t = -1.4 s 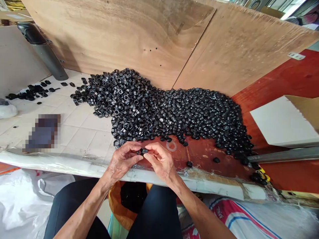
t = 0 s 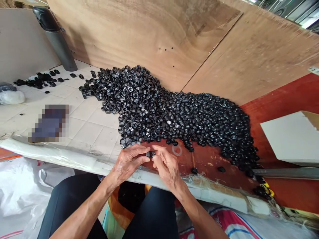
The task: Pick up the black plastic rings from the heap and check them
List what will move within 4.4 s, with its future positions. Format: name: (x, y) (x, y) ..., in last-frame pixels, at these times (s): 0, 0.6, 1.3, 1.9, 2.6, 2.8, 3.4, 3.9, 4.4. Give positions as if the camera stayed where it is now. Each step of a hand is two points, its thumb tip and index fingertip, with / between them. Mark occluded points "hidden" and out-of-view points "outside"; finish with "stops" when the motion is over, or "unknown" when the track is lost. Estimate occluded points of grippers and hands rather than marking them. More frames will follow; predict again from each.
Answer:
right hand: (154, 154)/(150, 154) (155, 156)/(153, 152) (151, 154)/(151, 155) (151, 157)/(150, 154) (152, 155)/(150, 152) (153, 155)/(149, 151) (151, 154)/(148, 152) (151, 154)/(149, 151) (153, 154)/(150, 161)

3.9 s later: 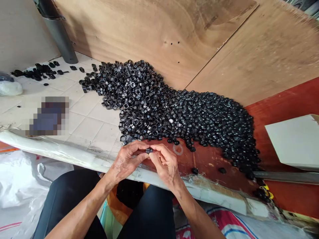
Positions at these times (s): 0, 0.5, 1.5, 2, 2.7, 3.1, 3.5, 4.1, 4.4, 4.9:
black plastic ring: (149, 151) (148, 151) (147, 176) (147, 182) hidden hidden hidden hidden hidden hidden
black plastic cap: (195, 171) (195, 171) (195, 171) (179, 162) (156, 150) (155, 151) hidden hidden hidden hidden
left hand: (148, 155)/(150, 150) (146, 153)/(149, 148) (142, 178)/(151, 176) (141, 183)/(147, 184) (149, 154)/(151, 150) (151, 155)/(152, 150) stops
right hand: (151, 152)/(150, 150) (154, 153)/(150, 159) (157, 169)/(158, 177) (182, 161)/(179, 159) (156, 152)/(155, 147) (158, 154)/(155, 149) (156, 153)/(156, 146) (157, 151)/(161, 166) (161, 152)/(159, 166) (156, 155)/(153, 151)

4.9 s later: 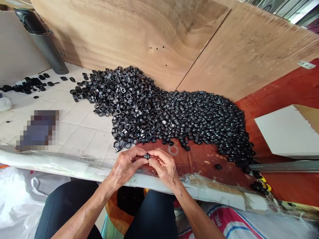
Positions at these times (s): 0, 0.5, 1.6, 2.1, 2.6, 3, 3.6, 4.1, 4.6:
black plastic ring: (147, 156) (146, 160) hidden (149, 168) stops
left hand: (146, 159)/(147, 156) (146, 161)/(149, 162) (143, 158)/(148, 159) (145, 146)/(147, 141) (140, 150)/(143, 147) (142, 152)/(144, 147) (147, 151)/(148, 146) stops
right hand: (151, 159)/(147, 155) (148, 158)/(150, 166) (145, 154)/(146, 157) (154, 145)/(152, 143) (150, 147)/(150, 145) (151, 149)/(145, 148) (150, 149)/(148, 147) stops

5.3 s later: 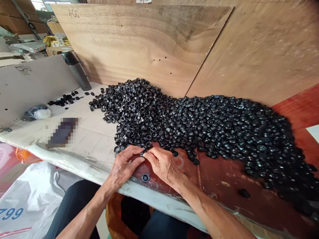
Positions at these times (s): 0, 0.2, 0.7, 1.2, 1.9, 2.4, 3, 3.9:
black plastic ring: (142, 154) (143, 155) (143, 154) (143, 153) (143, 153) (143, 153) (145, 157) (143, 178)
right hand: (148, 153)/(146, 159) (147, 153)/(149, 162) (148, 156)/(144, 153) (148, 153)/(146, 156) (147, 157)/(143, 157) (147, 153)/(147, 157) (146, 154)/(148, 160) (157, 153)/(157, 153)

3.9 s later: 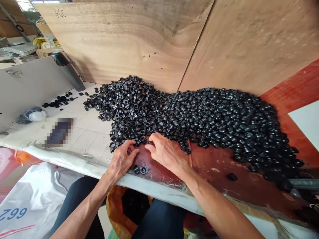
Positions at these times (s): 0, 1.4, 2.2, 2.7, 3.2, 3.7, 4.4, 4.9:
right hand: (150, 146)/(150, 146) (143, 148)/(137, 146) (141, 146)/(139, 147) (142, 147)/(138, 148) (140, 145)/(142, 153) (141, 147)/(141, 150) (141, 147)/(140, 147) (140, 149)/(141, 151)

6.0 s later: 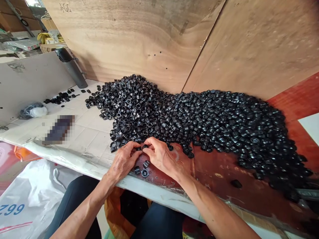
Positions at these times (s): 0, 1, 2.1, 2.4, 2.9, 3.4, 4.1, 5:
left hand: (140, 150)/(142, 148) (134, 146)/(133, 147) (140, 150)/(139, 144) (141, 150)/(139, 145) (140, 150)/(139, 145) (139, 150)/(135, 145) (142, 151)/(139, 147) (143, 151)/(139, 148)

